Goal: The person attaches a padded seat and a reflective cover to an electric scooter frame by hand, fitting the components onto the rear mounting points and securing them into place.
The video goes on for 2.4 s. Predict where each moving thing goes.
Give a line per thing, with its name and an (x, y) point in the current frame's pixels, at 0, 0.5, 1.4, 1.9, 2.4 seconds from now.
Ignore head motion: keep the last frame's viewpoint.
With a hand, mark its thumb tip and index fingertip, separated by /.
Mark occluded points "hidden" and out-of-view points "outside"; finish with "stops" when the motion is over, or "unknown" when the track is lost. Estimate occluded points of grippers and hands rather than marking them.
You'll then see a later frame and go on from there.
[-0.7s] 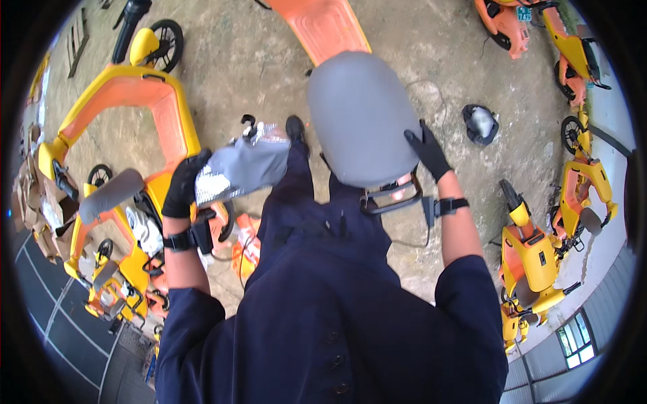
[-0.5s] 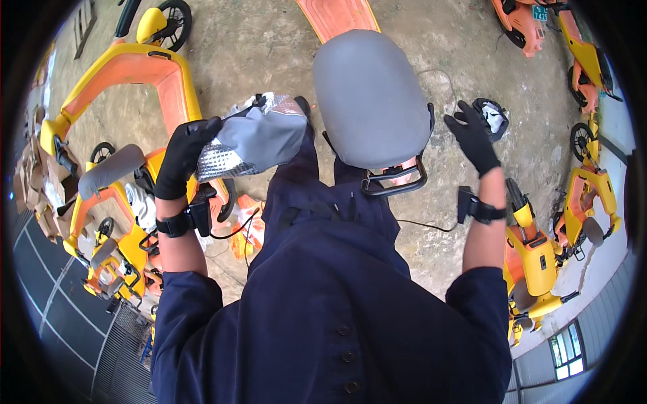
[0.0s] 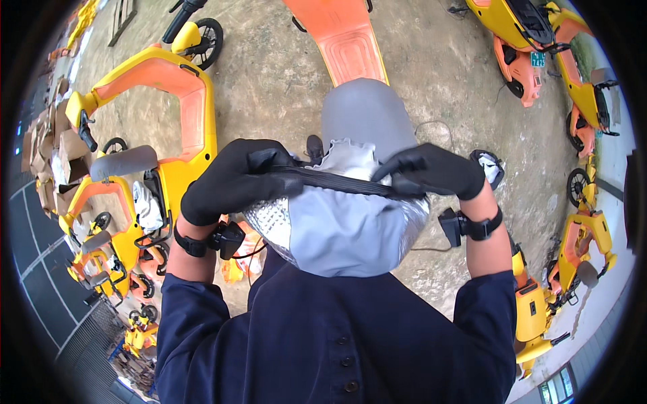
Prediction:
silver and gray reflective seat cover: (342, 214) (377, 177) (377, 149) stops
left hand: (293, 182)/(293, 177) (334, 146)/(337, 152) (339, 111)/(338, 114) (334, 116)/(339, 113) (334, 123)/(339, 122)
right hand: (395, 183)/(380, 170) (417, 137)/(422, 147) (402, 108)/(404, 106) (407, 113)/(405, 111) (404, 104)/(415, 116)

